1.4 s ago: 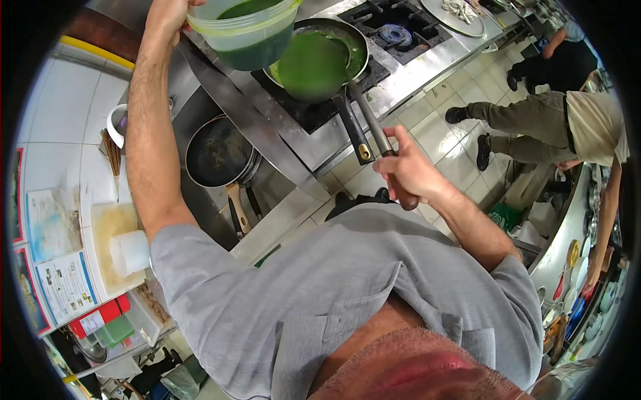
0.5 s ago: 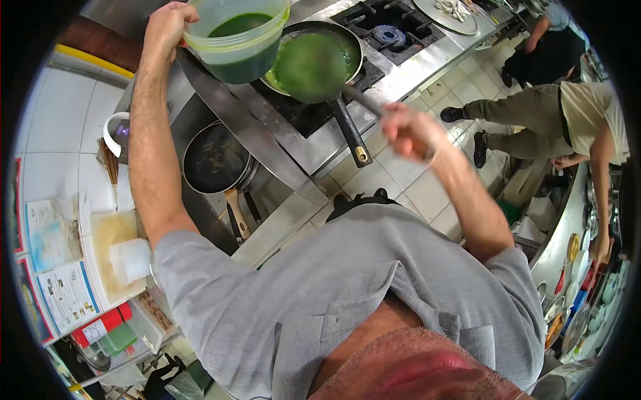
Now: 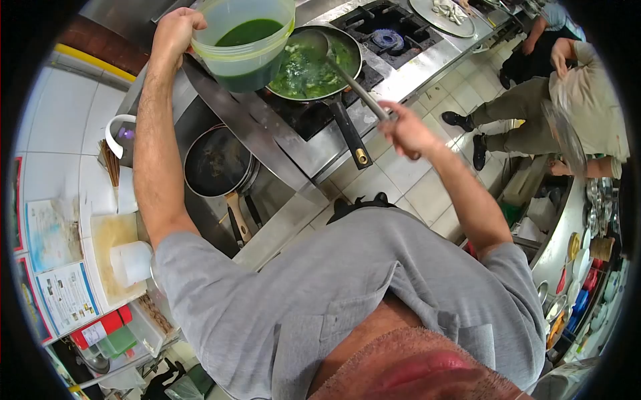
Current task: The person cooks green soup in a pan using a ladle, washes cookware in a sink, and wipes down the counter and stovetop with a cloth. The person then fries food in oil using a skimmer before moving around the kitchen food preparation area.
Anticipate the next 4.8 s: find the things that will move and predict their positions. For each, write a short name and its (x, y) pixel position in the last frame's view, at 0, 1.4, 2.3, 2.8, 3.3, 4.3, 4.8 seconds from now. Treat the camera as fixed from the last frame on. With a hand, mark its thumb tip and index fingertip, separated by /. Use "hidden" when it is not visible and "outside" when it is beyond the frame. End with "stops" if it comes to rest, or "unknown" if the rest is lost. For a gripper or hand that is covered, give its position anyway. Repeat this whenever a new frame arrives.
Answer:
clear plastic tub of green puree: (243, 44) (232, 58) (247, 38) (263, 29) outside (577, 153) (584, 212)
metal ladle with wooden handle: (359, 90) (378, 79) (395, 87) (429, 58) (446, 60) hidden hidden
left hand: (197, 21)/(198, 17) (189, 41)/(190, 39) (206, 17)/(207, 15) (223, 8)/(221, 7) outside (586, 138)/(587, 136) (593, 203)/(593, 200)
right hand: (383, 125)/(384, 105) (413, 125)/(405, 95) (393, 136)/(393, 112) (424, 108)/(413, 88) (431, 120)/(417, 88) (578, 241)/(579, 240) (577, 244)/(578, 244)

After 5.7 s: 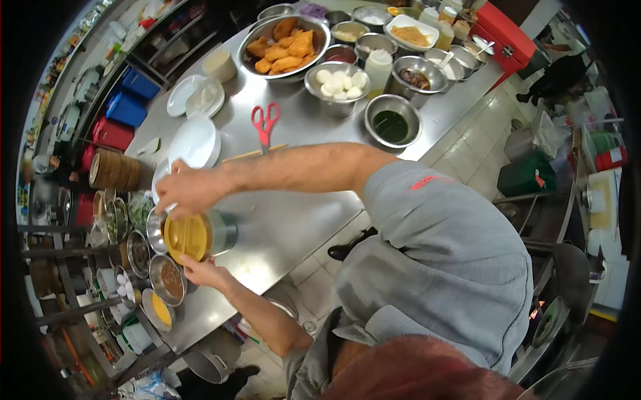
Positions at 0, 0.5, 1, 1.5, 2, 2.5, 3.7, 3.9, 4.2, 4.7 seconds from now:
metal ladle with wooden handle: hidden hidden hidden (584, 292) (560, 312) (561, 303) (580, 295) (577, 305) (561, 317) (566, 309)
squeeze bottle of yellow oil: (378, 73) (376, 74) (426, 49) (559, 289) (596, 242) (596, 268) (588, 298) stops
left hand: (181, 253)/(187, 252) (310, 212)/(292, 215) (459, 157)/(439, 156) (570, 270)/(571, 297) (599, 244)/(604, 246) (599, 270)/(603, 272) (591, 297)/(594, 300) stops
right hand: (177, 219)/(164, 216) (385, 70)/(364, 56) (450, 47)/(438, 33) (585, 306)/(579, 329) (543, 311)/(541, 319) (550, 298)/(547, 304) (569, 291)/(566, 295) (564, 297)/(560, 311) (545, 313)/(543, 325) (553, 300)/(550, 314)

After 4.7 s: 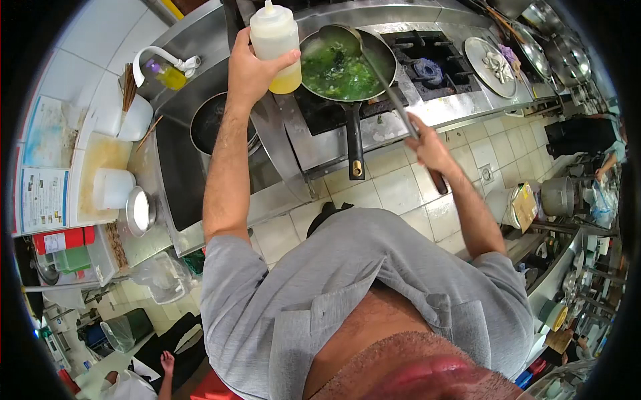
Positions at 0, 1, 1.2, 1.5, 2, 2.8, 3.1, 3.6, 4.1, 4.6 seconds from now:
metal ladle with wooden handle: (391, 95) (404, 100) (406, 97) (405, 98) (405, 95) (402, 113) (393, 106) (390, 120) stops
squeeze bottle of yellow oil: (276, 48) (278, 23) (277, 29) (292, 47) (301, 46) (285, 41) (285, 35) (512, 112) (521, 351) (512, 354)
left hand: (297, 51)/(265, 27) (287, 21)/(291, 6) (289, 29)/(297, 20) (306, 48)/(312, 44) (311, 45)/(315, 41) (302, 35)/(303, 34) (291, 37)/(296, 25) (514, 119)/(521, 102) (495, 300)/(510, 288) (445, 230)/(444, 207)
right hand: (408, 141)/(410, 113) (422, 125)/(412, 115) (425, 127)/(415, 117) (422, 129)/(413, 118) (418, 129)/(411, 117) (406, 139)/(407, 126) (395, 146)/(402, 115) (532, 178)/(585, 177) (531, 346)/(530, 354) (547, 242)/(556, 238)

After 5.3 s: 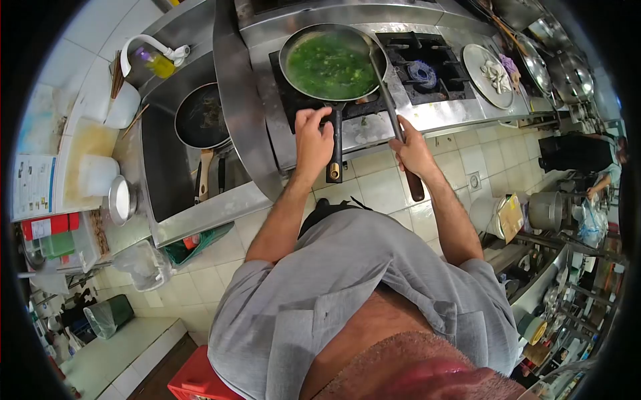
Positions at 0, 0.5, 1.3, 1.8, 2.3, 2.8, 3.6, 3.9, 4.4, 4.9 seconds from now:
clear plastic tub of green puree: (529, 327) (529, 327) (529, 327) (529, 327) (529, 327) (529, 326) (538, 349) (526, 357) (529, 350) (528, 351)
metal ladle with wooden handle: (390, 108) (425, 112) (400, 89) (430, 142) hidden hidden hidden hidden hidden hidden
round yellow lid: (539, 332) (539, 332) (539, 332) (539, 332) (539, 332) (538, 333) (544, 357) (532, 363) (535, 355) (535, 356)
left hand: (330, 122)/(329, 107) (357, 82)/(374, 62) (356, 122)/(333, 91) (414, 147)/(402, 116) (536, 264)/(545, 249) (540, 295)/(546, 291) (533, 318)/(532, 320) (531, 318)/(530, 320) (531, 322)/(529, 324) (528, 336)/(525, 339)
right hand: (396, 142)/(403, 119) (444, 163)/(441, 137) (418, 125)/(408, 99) (484, 184)/(495, 166) (518, 318)/(520, 319) (539, 338)/(529, 346) (546, 359)/(543, 360) (535, 364)/(531, 366) (539, 359)/(532, 363) (535, 378)/(530, 382)

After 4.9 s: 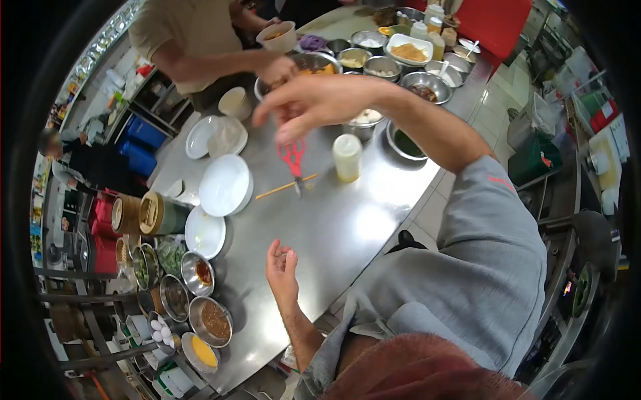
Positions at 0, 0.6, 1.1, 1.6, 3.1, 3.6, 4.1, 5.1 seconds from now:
purple cloth: (312, 43) (312, 43) (312, 43) (301, 50) (257, 254) (365, 220) (329, 246) (318, 238)
red-handled scissors: (293, 162) (293, 162) (293, 162) (293, 162) (293, 162) (293, 162) (298, 156) (263, 146)
wooden chopstick: (285, 186) (285, 186) (285, 186) (285, 186) (285, 186) (285, 186) (293, 174) (277, 193)
left hand: (292, 251)/(279, 239) (379, 216)/(361, 216) (414, 252)/(396, 264) (475, 228)/(469, 247) (355, 374)/(345, 375) (289, 262)/(282, 252) (288, 179)/(292, 166) (263, 173)/(257, 163)
right hand: (282, 140)/(265, 125) (441, 27)/(433, 22) (347, 21)/(340, 19) (298, 52)/(297, 55) (251, 279)/(242, 268) (365, 246)/(348, 243) (323, 261)/(311, 263) (306, 250)/(292, 245)

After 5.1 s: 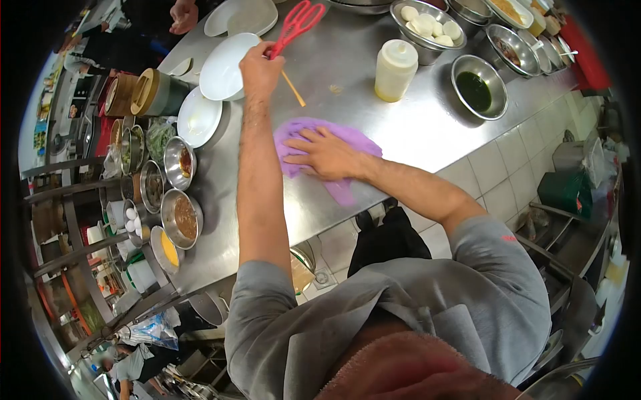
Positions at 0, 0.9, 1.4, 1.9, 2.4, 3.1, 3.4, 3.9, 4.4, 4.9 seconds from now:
metal ladle with wooden handle: hidden hidden hidden hidden hidden (543, 341) (543, 341) (546, 346) (538, 357) (545, 354)
purple cloth: (325, 153) (460, 137) (553, 81) (560, 97) (393, 120) (385, 114) (385, 114) (385, 114) hidden hidden
red-handled scissors: (292, 30) (262, 117) (256, 126) (256, 126) (256, 126) (256, 126) (256, 126) (256, 126) hidden hidden
wooden chopstick: (289, 85) (274, 140) (268, 167) (268, 167) (268, 167) hidden hidden hidden hidden hidden
left hand: (280, 58)/(275, 45) (306, 139)/(287, 122) (495, 112)/(488, 111) (487, 104)/(483, 106) (439, 261)/(430, 260) (495, 298)/(493, 296) (534, 293)/(530, 291) (565, 320)/(560, 319) (563, 319)/(559, 318) (565, 314)/(558, 315)
right hand: (305, 164)/(290, 153) (485, 152)/(487, 136) (564, 84)/(565, 80) (568, 89)/(565, 87) (485, 162)/(474, 162) (472, 311)/(461, 316) (540, 337)/(532, 347) (549, 333)/(544, 336) (537, 347)/(536, 357) (538, 359)/(540, 362)

